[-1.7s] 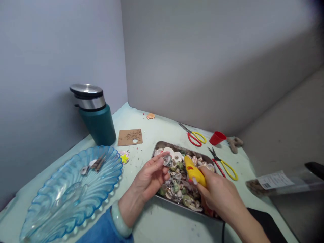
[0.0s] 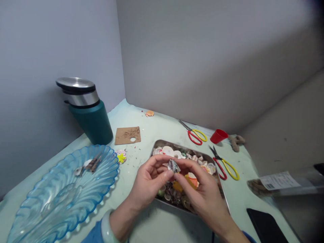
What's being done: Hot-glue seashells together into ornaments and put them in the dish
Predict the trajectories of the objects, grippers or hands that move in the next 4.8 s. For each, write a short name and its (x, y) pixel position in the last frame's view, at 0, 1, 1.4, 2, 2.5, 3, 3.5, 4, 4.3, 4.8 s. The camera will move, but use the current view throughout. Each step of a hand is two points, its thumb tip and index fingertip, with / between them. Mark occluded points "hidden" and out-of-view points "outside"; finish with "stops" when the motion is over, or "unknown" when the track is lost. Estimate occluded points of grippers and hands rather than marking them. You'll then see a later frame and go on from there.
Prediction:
left hand: (174, 172)/(172, 161) (178, 179)/(176, 165) (178, 179)/(177, 165) (177, 178)/(173, 154) (178, 177)/(175, 164) (176, 175)/(175, 163) (172, 170)/(172, 165) (171, 172)/(172, 169) (170, 168)/(170, 163) (172, 165)/(170, 165)
right hand: (178, 173)/(174, 163) (179, 177)/(176, 168) (179, 179)/(177, 169) (184, 167)/(179, 166) (179, 167)/(177, 173) (180, 172)/(176, 161) (173, 176)/(172, 165) (173, 177)/(173, 167) (177, 172)/(176, 165) (179, 170)/(178, 162)

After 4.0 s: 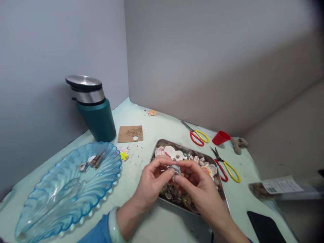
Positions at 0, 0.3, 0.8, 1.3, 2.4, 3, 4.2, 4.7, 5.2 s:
grey and white seashell ornament: (175, 170) (179, 167) (179, 165) (177, 166) (177, 167) (180, 165) (178, 168) stops
left hand: (173, 170)/(175, 167) (172, 167)/(173, 162) (174, 164)/(173, 164) (174, 167)/(171, 166) (173, 166)/(172, 166) (175, 170)/(180, 166) (177, 167)/(174, 167) (176, 166)/(175, 168) (175, 165)/(175, 169)
right hand: (175, 175)/(176, 166) (180, 170)/(178, 164) (182, 169)/(181, 161) (178, 172)/(179, 165) (180, 173)/(180, 165) (182, 168)/(182, 162) (179, 174)/(181, 166) stops

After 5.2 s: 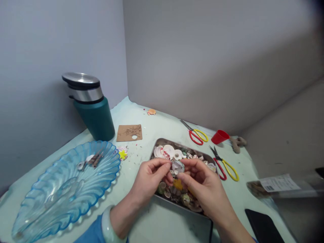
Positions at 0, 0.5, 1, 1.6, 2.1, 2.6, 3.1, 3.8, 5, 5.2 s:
left hand: (174, 164)/(174, 168) (157, 156)/(161, 165) (176, 167)/(172, 167) (171, 167)/(173, 172) (173, 168)/(167, 166) (176, 172)/(175, 160) (177, 172)/(177, 165) (174, 167)/(175, 161) (178, 169)/(171, 169) (176, 168)/(171, 169)
right hand: (178, 173)/(180, 165) (180, 172)/(182, 163) (187, 172)/(184, 164) (183, 171)/(180, 162) (176, 177)/(176, 164) (180, 174)/(175, 165) (180, 176)/(176, 169) (181, 175)/(178, 167) (184, 170)/(178, 168) (182, 170)/(178, 164)

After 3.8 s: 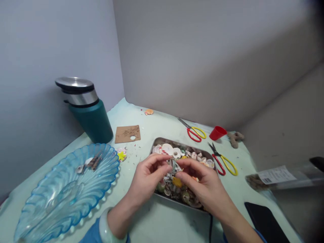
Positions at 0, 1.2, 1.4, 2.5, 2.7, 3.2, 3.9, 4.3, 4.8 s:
left hand: (171, 165)/(172, 159) (174, 167)/(168, 167) (173, 166)/(168, 167) (173, 170)/(170, 166) (174, 172)/(171, 167) (176, 175)/(175, 167) (174, 174)/(171, 171) (175, 173)/(170, 164) (177, 177)/(175, 167)

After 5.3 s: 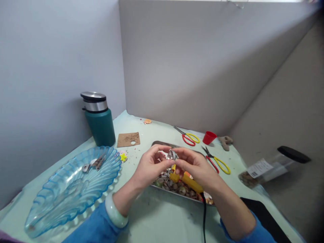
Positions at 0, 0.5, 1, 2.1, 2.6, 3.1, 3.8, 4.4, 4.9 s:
grey and white seashell ornament: (172, 155) (167, 156) (169, 156) (168, 156) (167, 162) (166, 159) (169, 158) stops
left hand: (175, 161)/(171, 151) (170, 159)/(166, 156) (171, 160)/(167, 158) (164, 155)/(169, 148) (167, 158)/(171, 158) (163, 150)/(168, 153) (169, 159)/(169, 156) (170, 158)/(169, 158) (174, 165)/(172, 158)
right hand: (174, 160)/(170, 153) (171, 160)/(167, 155) (173, 158)/(170, 159) (170, 179)/(171, 181) (160, 199)/(165, 195) (195, 146)/(187, 158) (198, 143)/(193, 156) (176, 158)/(174, 159) (177, 159)/(177, 164)

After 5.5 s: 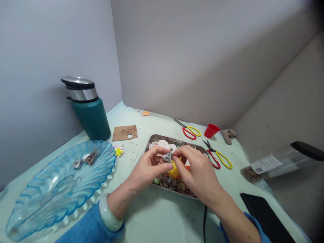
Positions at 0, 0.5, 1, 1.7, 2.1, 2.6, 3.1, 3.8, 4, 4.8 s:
left hand: (174, 165)/(169, 155) (169, 158)/(169, 150) (166, 154)/(168, 153) (167, 154)/(167, 154) (168, 156)/(166, 158) (167, 157)/(164, 157) (167, 155)/(164, 156) (168, 156)/(162, 155) (167, 156)/(163, 155) (169, 158)/(165, 161)
right hand: (176, 157)/(176, 162) (172, 159)/(173, 154) (170, 162)/(168, 153) (170, 162)/(168, 151) (172, 160)/(168, 151) (172, 161)/(168, 152) stops

